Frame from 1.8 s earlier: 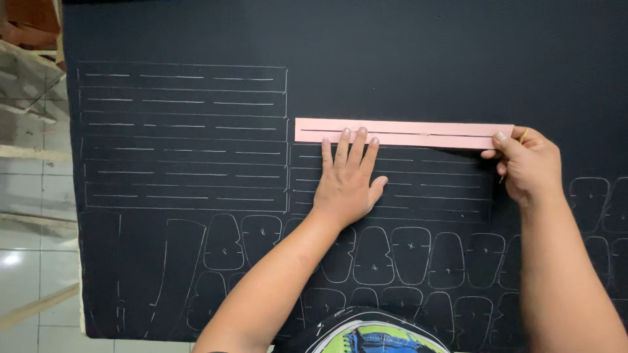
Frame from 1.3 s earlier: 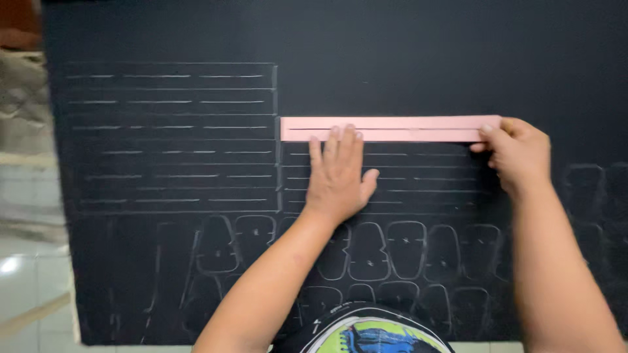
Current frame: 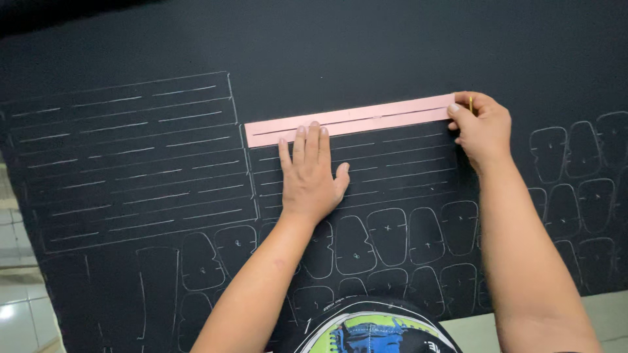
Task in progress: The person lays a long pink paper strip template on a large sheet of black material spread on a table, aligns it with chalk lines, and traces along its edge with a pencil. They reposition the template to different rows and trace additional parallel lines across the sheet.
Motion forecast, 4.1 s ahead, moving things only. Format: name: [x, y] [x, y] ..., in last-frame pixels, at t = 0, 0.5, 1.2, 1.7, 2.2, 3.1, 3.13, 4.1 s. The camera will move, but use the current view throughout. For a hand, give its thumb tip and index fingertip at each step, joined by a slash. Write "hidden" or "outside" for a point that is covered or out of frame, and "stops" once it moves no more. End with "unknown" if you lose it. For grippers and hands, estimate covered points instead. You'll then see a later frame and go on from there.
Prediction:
thin yellow pencil: [471, 103] [470, 104] [467, 106] [302, 117] [247, 132] [452, 94] [455, 93] [460, 102]
left hand: [345, 167]/[321, 130] [346, 167]/[322, 130] [347, 169]/[343, 132] [350, 166]/[339, 126] [348, 150]/[341, 122] [358, 164]/[363, 120] [357, 164]/[363, 120] [354, 165]/[347, 127]
right hand: [452, 106]/[450, 98] [451, 106]/[452, 97] [450, 108]/[453, 99] [314, 108]/[310, 105] [244, 126]/[247, 124] [452, 93]/[452, 90] [456, 91]/[456, 89] [468, 94]/[470, 94]

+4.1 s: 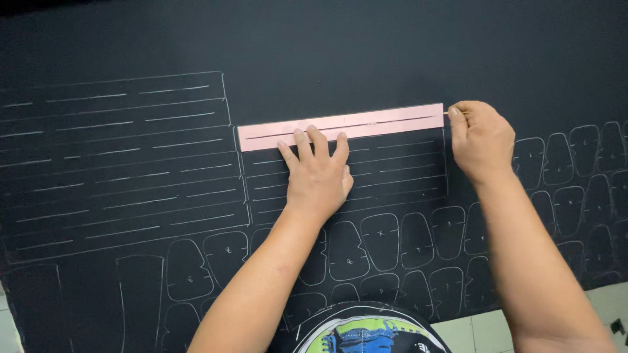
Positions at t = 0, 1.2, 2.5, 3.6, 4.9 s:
pink paper strip template: [341, 126] [344, 127] [344, 127] [350, 102] [334, 103]
thin yellow pencil: [449, 113] [308, 131] [448, 112] hidden [455, 88]
left hand: [347, 170]/[341, 133] [346, 175]/[334, 141] [350, 177]/[336, 136] [333, 148]/[322, 111] [326, 146]/[302, 110]
right hand: [457, 106]/[458, 106] [312, 135]/[311, 128] [423, 119]/[436, 106] [444, 95]/[451, 82] [430, 93]/[434, 80]

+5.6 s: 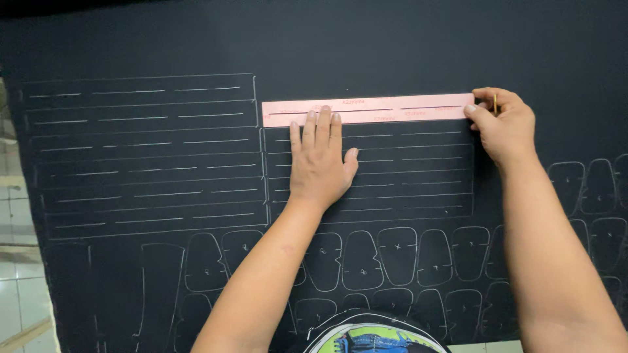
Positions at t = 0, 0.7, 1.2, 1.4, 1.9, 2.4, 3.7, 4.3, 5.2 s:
thin yellow pencil: [495, 103] [471, 82] [270, 114] [268, 117] [295, 98] [484, 92] [406, 104] [326, 105] [466, 101]
left hand: [355, 152]/[333, 115] [357, 155]/[355, 118] [364, 145]/[350, 115] [364, 144]/[352, 115] [363, 151]/[351, 112] [360, 154]/[357, 115] [359, 155]/[355, 117] [361, 154]/[348, 118] [361, 155]/[355, 118]
right hand: [468, 108]/[474, 95] [502, 52]/[482, 60] [269, 106]/[272, 107] [262, 104]/[267, 104] [299, 98]/[297, 95] [489, 91]/[488, 88] [407, 98]/[410, 99] [328, 104]/[328, 103] [464, 88]/[478, 67]

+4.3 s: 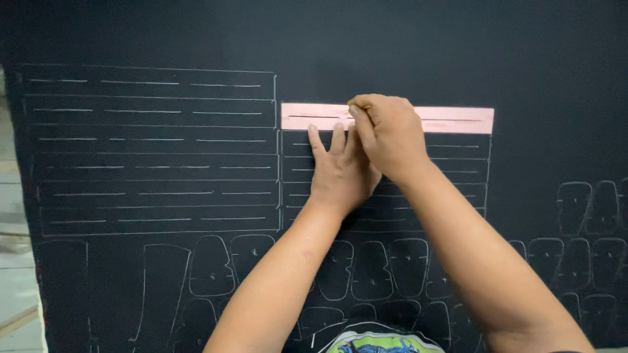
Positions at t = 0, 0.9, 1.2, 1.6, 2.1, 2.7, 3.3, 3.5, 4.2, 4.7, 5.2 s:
pink paper strip template: [388, 118] [388, 117] [391, 117] [401, 93] [391, 94] [388, 92] [386, 93] [387, 92] [391, 91] [388, 91] [386, 93]
thin yellow pencil: [349, 111] [484, 116] [515, 117] [535, 95] [517, 90] [513, 92] [511, 84] [464, 81] [281, 71] [387, 76] [504, 86]
left hand: [376, 161]/[366, 124] [376, 162]/[374, 125] [375, 162]/[373, 124] [376, 136]/[374, 92] [367, 129]/[352, 91] [354, 107]/[344, 78] [355, 108]/[355, 91] [358, 112]/[357, 88] [363, 111]/[350, 97] [367, 114]/[359, 88] [361, 117]/[356, 88]
right hand: [352, 110]/[352, 109] [484, 103]/[499, 83] [485, 121]/[498, 117] [504, 91]/[508, 94] [489, 90]/[492, 89] [486, 90]/[489, 89] [482, 86]/[504, 73] [415, 59]/[409, 61] [279, 63]/[282, 66] [390, 75]/[390, 75] [513, 83]/[512, 82]

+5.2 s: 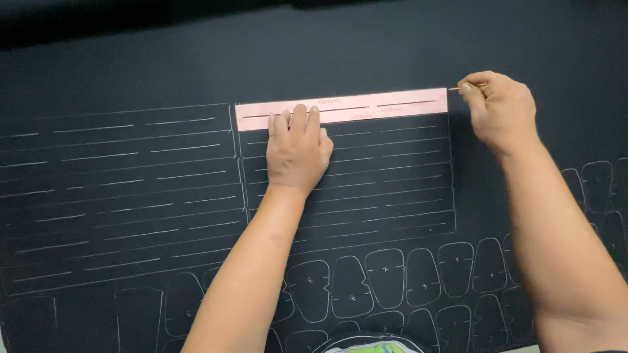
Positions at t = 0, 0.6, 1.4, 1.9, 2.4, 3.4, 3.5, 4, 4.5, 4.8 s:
thin yellow pencil: [457, 88] [447, 98] [382, 101] [294, 108] [360, 175] [459, 276] [460, 275] [461, 267] [565, 307] [553, 311]
large black sheet of material: [363, 162] [363, 162] [363, 162] [363, 162] [363, 162] [363, 162] [363, 162] [363, 162] [363, 162] [382, 150]
left hand: [324, 134]/[315, 107] [318, 132]/[314, 128] [318, 135]/[313, 129] [322, 139]/[314, 119] [321, 135]/[313, 120] [321, 180]/[311, 145] [325, 211]/[312, 175] [314, 292]/[306, 261] outside [232, 352]/[251, 338]
right hand: [465, 85]/[465, 84] [459, 90]/[454, 91] [380, 94]/[381, 96] [291, 100]/[295, 103] [287, 103]/[287, 102] [453, 279]/[465, 265] [453, 278]/[466, 264] [455, 271]/[469, 254] [555, 296]/[562, 301] [534, 311]/[515, 316]

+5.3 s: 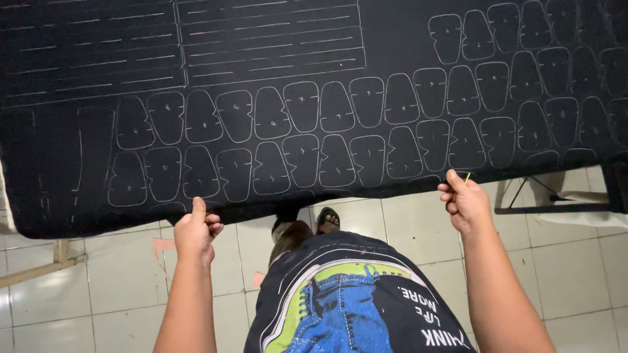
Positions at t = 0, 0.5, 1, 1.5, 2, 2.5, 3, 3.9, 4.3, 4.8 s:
thin yellow pencil: [467, 177] [472, 176] [468, 177] [441, 162] [454, 158] [468, 154] [434, 84] outside outside outside
large black sheet of material: [319, 59] [314, 47] [316, 47] [314, 38] stops
left hand: [198, 198]/[209, 214] [188, 201]/[195, 216] [184, 204]/[186, 223] [204, 181]/[215, 187] [218, 158]/[219, 152] [237, 186]/[241, 186] [240, 130]/[221, 105] [238, 125]/[211, 100] [239, 130]/[215, 105] [236, 137]/[212, 116]
right hand: [450, 169]/[448, 179] [452, 171]/[455, 182] [449, 175]/[451, 185] [426, 157]/[423, 161] [426, 146]/[423, 140] [456, 150]/[455, 149] [425, 84]/[431, 79] outside outside outside

